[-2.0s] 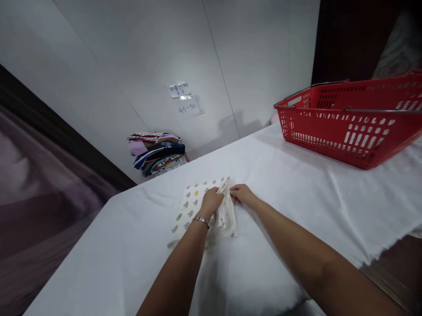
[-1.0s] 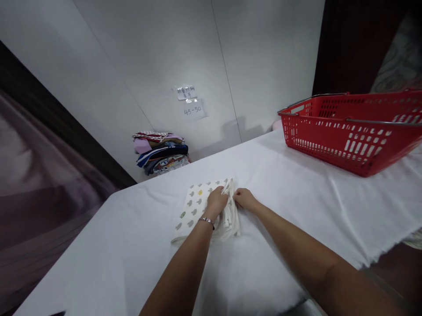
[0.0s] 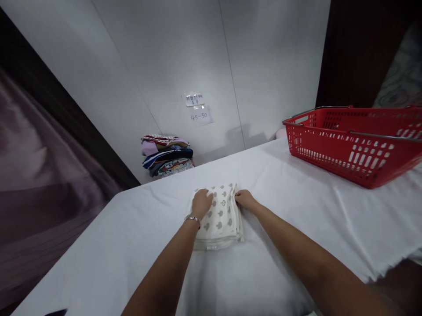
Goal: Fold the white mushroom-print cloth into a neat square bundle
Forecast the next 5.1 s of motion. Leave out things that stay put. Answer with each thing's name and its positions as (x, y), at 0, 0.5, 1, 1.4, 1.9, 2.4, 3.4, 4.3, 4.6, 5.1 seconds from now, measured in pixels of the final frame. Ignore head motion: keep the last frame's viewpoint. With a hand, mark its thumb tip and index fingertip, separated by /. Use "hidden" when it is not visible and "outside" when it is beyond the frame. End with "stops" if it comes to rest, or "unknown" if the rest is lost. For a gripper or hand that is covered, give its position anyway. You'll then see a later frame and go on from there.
left hand: (212, 194)/(210, 191) (205, 190)/(200, 186) (205, 188)/(205, 188) (208, 186)/(210, 190) (208, 187)/(209, 189) (208, 187)/(209, 189) (206, 185)/(204, 191) (232, 196)/(231, 186) (232, 197)/(231, 187) (229, 201)/(232, 191)
right hand: (235, 200)/(235, 201) (233, 192)/(234, 192) (233, 188)/(237, 190) (235, 187)/(237, 190) (235, 187)/(234, 187) (235, 187)/(234, 189) (236, 186)/(235, 188) (236, 186)/(235, 188) (239, 182)/(236, 184) (215, 197)/(216, 189)

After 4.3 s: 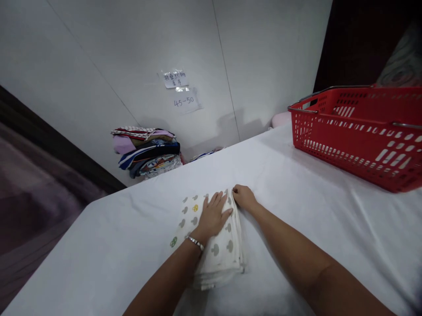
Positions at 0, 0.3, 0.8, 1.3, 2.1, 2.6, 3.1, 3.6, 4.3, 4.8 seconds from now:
white mushroom-print cloth: (208, 230) (208, 229) (209, 230) (208, 233) (202, 243) (208, 244) (224, 252) (229, 244) stops
left hand: (230, 209)/(227, 195) (230, 210)/(228, 196) (225, 213)/(229, 199) (206, 260)/(204, 238) (185, 265)/(185, 249) (190, 269)/(186, 256) (192, 275)/(195, 268) (187, 240)/(182, 224) (182, 235)/(184, 220) (214, 240)/(207, 222)
right hand: (233, 193)/(232, 194) (237, 188)/(234, 190) (208, 215)/(208, 201) (212, 220)/(211, 205) (227, 292)/(218, 262) (251, 265)/(237, 254) (233, 268)/(224, 245) (225, 273)/(220, 244) (230, 242)/(227, 219) (223, 216)/(224, 199)

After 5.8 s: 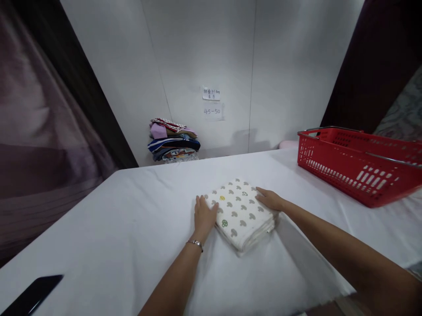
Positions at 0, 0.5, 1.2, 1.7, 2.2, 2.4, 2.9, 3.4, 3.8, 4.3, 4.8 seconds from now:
white mushroom-print cloth: (238, 211) (222, 204) (222, 205) (224, 207) (223, 207) (223, 206) (223, 206) (221, 208) (222, 208) (222, 208) (225, 206)
left hand: (216, 204)/(204, 196) (200, 190)/(193, 181) (221, 210)/(219, 201) (217, 232)/(219, 225) (222, 230)/(223, 226) (221, 230)/(223, 227) (221, 228)/(222, 227) (215, 240)/(217, 227) (210, 239)/(212, 228) (198, 217)/(194, 212) (205, 210)/(197, 207)
right hand: (256, 196)/(257, 188) (245, 207)/(249, 194) (232, 229)/(228, 209) (246, 227)/(239, 223) (238, 227)/(235, 226) (238, 227)/(235, 226) (236, 228)/(233, 225) (238, 238)/(231, 227) (242, 236)/(232, 229) (237, 224)/(231, 213) (241, 198)/(242, 184)

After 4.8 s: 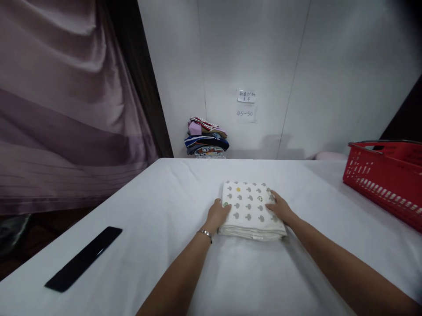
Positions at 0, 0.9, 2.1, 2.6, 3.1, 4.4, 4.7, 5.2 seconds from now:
white mushroom-print cloth: (251, 207) (265, 210) (263, 208) (262, 212) (262, 212) (262, 214) (261, 211) (262, 209)
left hand: (231, 206)/(223, 202) (227, 197)/(232, 191) (227, 194)/(231, 193) (228, 194)/(231, 187) (231, 194)/(235, 189) (228, 193)/(232, 188) (227, 194)/(232, 191) (226, 195)/(231, 192)
right hand: (269, 202)/(271, 189) (256, 213)/(253, 202) (252, 205)/(249, 195) unknown

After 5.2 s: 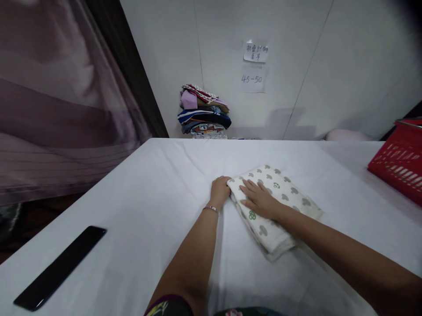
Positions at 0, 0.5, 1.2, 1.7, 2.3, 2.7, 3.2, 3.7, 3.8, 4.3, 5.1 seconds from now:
white mushroom-print cloth: (272, 205) (270, 205) (257, 195) (259, 201) (259, 211) (258, 210) (250, 201) (250, 203) (250, 203) (250, 202) (245, 198)
left hand: (228, 187)/(234, 182) (227, 186)/(231, 182) (217, 181)/(220, 176) (231, 173)/(233, 169) (238, 184)/(233, 174) (238, 190)/(226, 178) (237, 180)/(234, 172) (274, 217)/(269, 201) (270, 212)/(267, 203) (266, 207)/(262, 207) (271, 209)/(263, 199)
right hand: (242, 204)/(238, 188) (265, 258)/(257, 229) (260, 250)/(251, 227) (292, 192)/(292, 190) (294, 219)/(296, 222) (296, 222)/(298, 225) (274, 239)/(273, 236) (277, 251)/(273, 240) (278, 252)/(272, 239) (284, 231)/(283, 226) (271, 199)/(273, 194)

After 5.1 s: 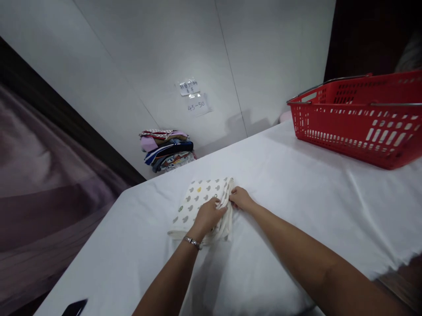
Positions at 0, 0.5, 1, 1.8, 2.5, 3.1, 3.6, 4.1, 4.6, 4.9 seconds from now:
left hand: (225, 207)/(220, 202) (232, 204)/(222, 195) (226, 202)/(218, 193) (218, 206)/(217, 192) (218, 206)/(216, 192) (220, 207)/(222, 196) stops
right hand: (229, 199)/(230, 194) (231, 197)/(231, 196) (226, 200)/(229, 204) (229, 197)/(232, 199) (228, 202)/(232, 205) (226, 205)/(231, 205) (226, 205)/(231, 205) (231, 203)/(235, 205) (227, 207)/(232, 208) (226, 204)/(231, 207)

